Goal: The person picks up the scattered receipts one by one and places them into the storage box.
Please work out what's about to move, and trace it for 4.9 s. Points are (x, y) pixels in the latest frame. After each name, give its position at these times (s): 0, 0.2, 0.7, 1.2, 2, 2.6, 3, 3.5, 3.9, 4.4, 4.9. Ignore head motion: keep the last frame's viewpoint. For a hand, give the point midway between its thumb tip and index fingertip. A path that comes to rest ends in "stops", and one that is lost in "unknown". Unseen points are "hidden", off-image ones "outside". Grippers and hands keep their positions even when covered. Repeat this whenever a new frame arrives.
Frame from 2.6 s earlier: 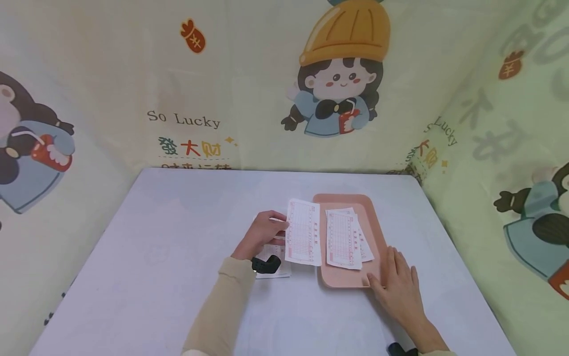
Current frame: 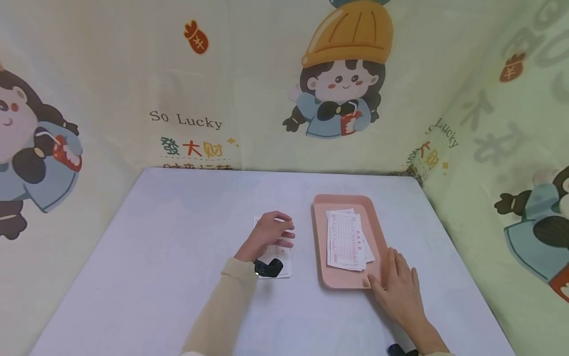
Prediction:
white receipt with red print: (276, 252) (276, 252) (276, 252) (276, 252) (276, 252) (276, 252) (278, 252) (273, 250) (269, 247) (268, 243) (272, 240)
left hand: (292, 224) (283, 225) (268, 226) (256, 225) (245, 233) (248, 237) (251, 238) (250, 238) (248, 237) (248, 234) (251, 232)

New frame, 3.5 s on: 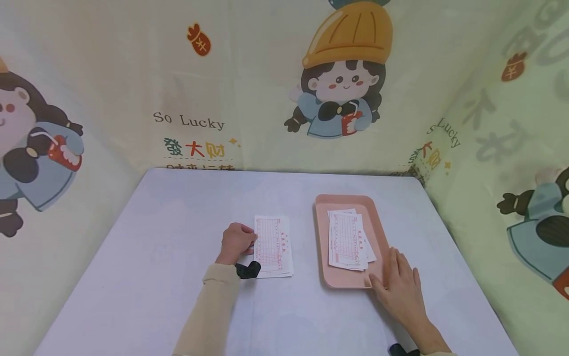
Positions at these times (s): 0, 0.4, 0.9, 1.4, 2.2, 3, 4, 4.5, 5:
white receipt with red print: (271, 245) (269, 244) (268, 241) (272, 238) (283, 233) (312, 233) (339, 238) (349, 242) (349, 242)
left hand: (251, 237) (250, 236) (250, 234) (253, 232) (265, 225) (295, 223) (322, 227) (322, 226) (302, 220)

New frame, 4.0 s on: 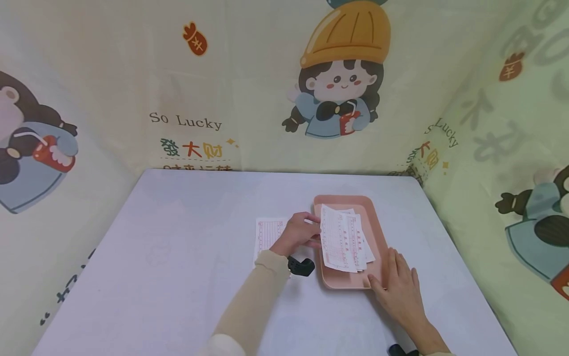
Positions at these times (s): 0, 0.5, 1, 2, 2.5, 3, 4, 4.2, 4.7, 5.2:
white receipt with red print: (268, 236) (268, 236) (268, 236) (268, 236) (268, 236) (268, 236) (268, 236) (268, 236) (269, 250) (271, 250)
left hand: (321, 228) (320, 226) (300, 221) (270, 223) (258, 224) (249, 228) (248, 235) (249, 235) (256, 241) (256, 242)

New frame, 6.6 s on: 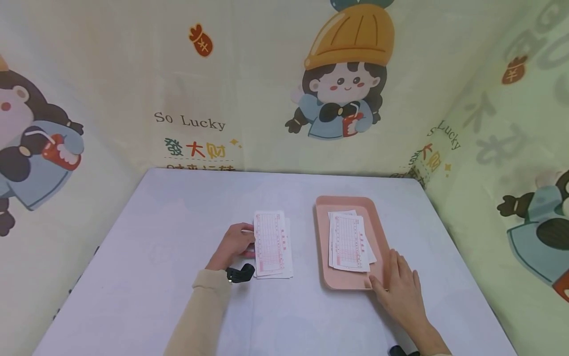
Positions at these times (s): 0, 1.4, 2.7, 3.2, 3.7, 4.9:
white receipt with red print: (270, 242) (285, 233) (321, 237) (333, 238) (341, 240) (353, 245)
left hand: (253, 235) (265, 225) (305, 228) (316, 229) (325, 229) (294, 221)

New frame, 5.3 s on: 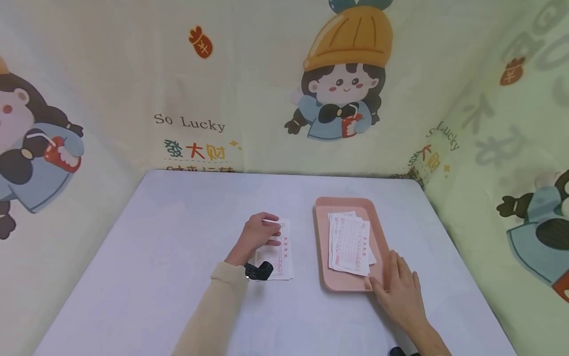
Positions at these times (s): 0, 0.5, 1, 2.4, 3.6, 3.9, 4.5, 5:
white receipt with red print: (278, 252) (278, 252) (278, 252) (275, 248) (274, 246) (274, 245) (278, 238) (285, 234)
left hand: (278, 225) (259, 226) (250, 233) (259, 242) (255, 236) (254, 235) (259, 230) (268, 226)

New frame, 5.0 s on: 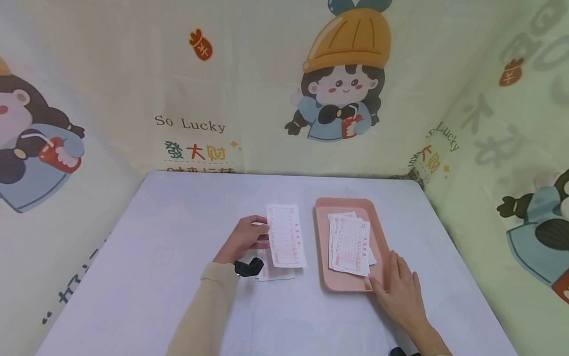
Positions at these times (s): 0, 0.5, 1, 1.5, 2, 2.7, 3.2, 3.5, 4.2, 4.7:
white receipt with red print: (285, 235) (301, 233) (314, 236) (325, 238) (331, 240) (340, 241) (347, 249) stops
left hand: (268, 227) (282, 224) (296, 225) (308, 226) (314, 228) (323, 231) (320, 228) (308, 227) (283, 226) (265, 226)

